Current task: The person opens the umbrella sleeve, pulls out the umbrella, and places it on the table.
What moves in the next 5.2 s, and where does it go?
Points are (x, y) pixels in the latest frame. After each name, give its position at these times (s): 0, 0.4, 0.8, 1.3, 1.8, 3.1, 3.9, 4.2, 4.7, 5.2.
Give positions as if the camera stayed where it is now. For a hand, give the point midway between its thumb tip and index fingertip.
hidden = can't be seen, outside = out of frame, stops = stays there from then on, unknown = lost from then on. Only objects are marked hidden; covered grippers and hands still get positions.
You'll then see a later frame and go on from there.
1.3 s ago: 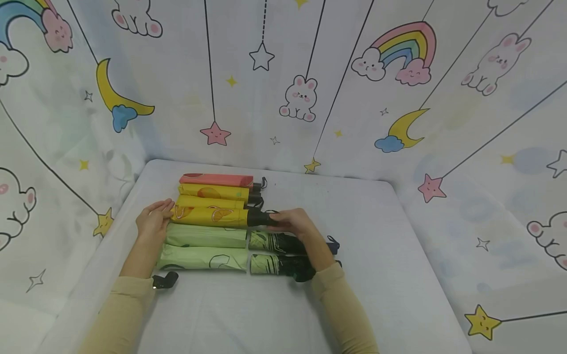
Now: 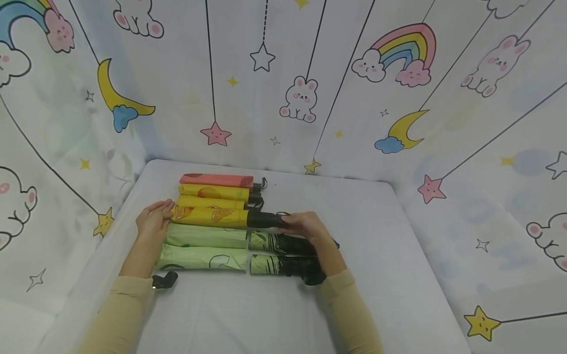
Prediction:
black and yellow folded umbrella: (265, 219) (267, 220) (268, 220) (269, 221) (271, 222) (275, 222) (279, 222) (281, 222) (285, 220) (289, 221)
right hand: (283, 220) (287, 221) (289, 221) (290, 222) (293, 223) (303, 224) (309, 224) (312, 224) (320, 224) (326, 225)

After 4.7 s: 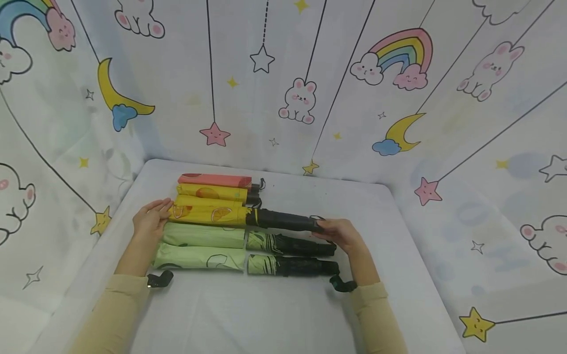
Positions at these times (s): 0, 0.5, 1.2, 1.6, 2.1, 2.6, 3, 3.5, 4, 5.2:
left hand: (167, 205) (165, 205) (164, 205) (164, 204) (165, 204) (162, 197) (164, 192) (170, 189) (174, 192) (174, 194)
right hand: (318, 225) (324, 226) (328, 227) (328, 228) (330, 225) (321, 213) (311, 208) (293, 201) (274, 203) (255, 212)

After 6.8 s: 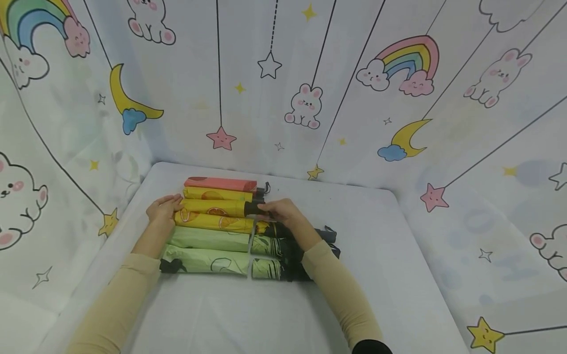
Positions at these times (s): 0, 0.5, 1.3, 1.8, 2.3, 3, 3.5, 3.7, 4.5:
black and yellow folded umbrella: (253, 208) (256, 208) (259, 208) (263, 208) (266, 209) (270, 209) (272, 209) (274, 210) (279, 210)
right hand: (261, 208) (266, 209) (274, 209) (280, 209) (284, 209) (293, 210) (299, 210) (301, 210) (310, 210)

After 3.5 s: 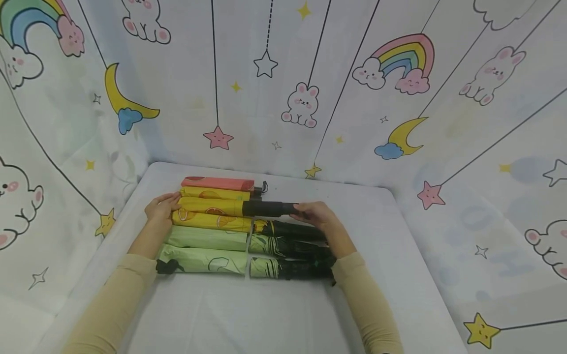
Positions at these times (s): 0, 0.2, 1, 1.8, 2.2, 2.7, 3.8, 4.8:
black and yellow folded umbrella: (269, 208) (272, 209) (283, 209) (285, 211) (287, 214) (289, 216) (292, 222) (279, 219)
left hand: (177, 198) (176, 197) (177, 197) (177, 198) (177, 198) (177, 198) (176, 199) (170, 185)
right hand: (296, 209) (299, 209) (308, 209) (314, 209) (318, 210) (323, 212) (327, 218) (310, 199)

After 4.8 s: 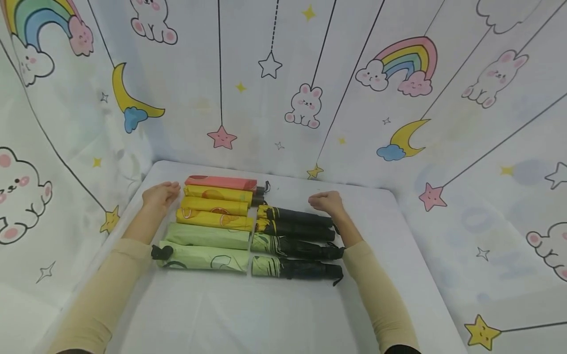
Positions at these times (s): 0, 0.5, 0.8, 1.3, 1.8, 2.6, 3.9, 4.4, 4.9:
right hand: (312, 199) (288, 193) (277, 193) (268, 198) (263, 199) (260, 199) (262, 189) (268, 188) (270, 186)

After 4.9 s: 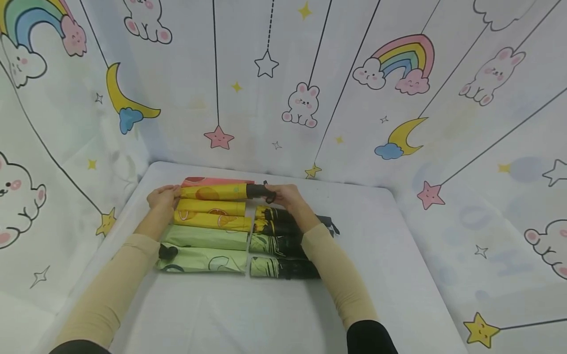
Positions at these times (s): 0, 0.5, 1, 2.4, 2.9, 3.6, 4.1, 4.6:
black and yellow folded umbrella: (258, 191) (261, 191) (263, 191) (269, 191) (272, 192) (274, 191) stops
right hand: (268, 186) (273, 187) (276, 187) (287, 188) (291, 188) (297, 189) (301, 189) (306, 190)

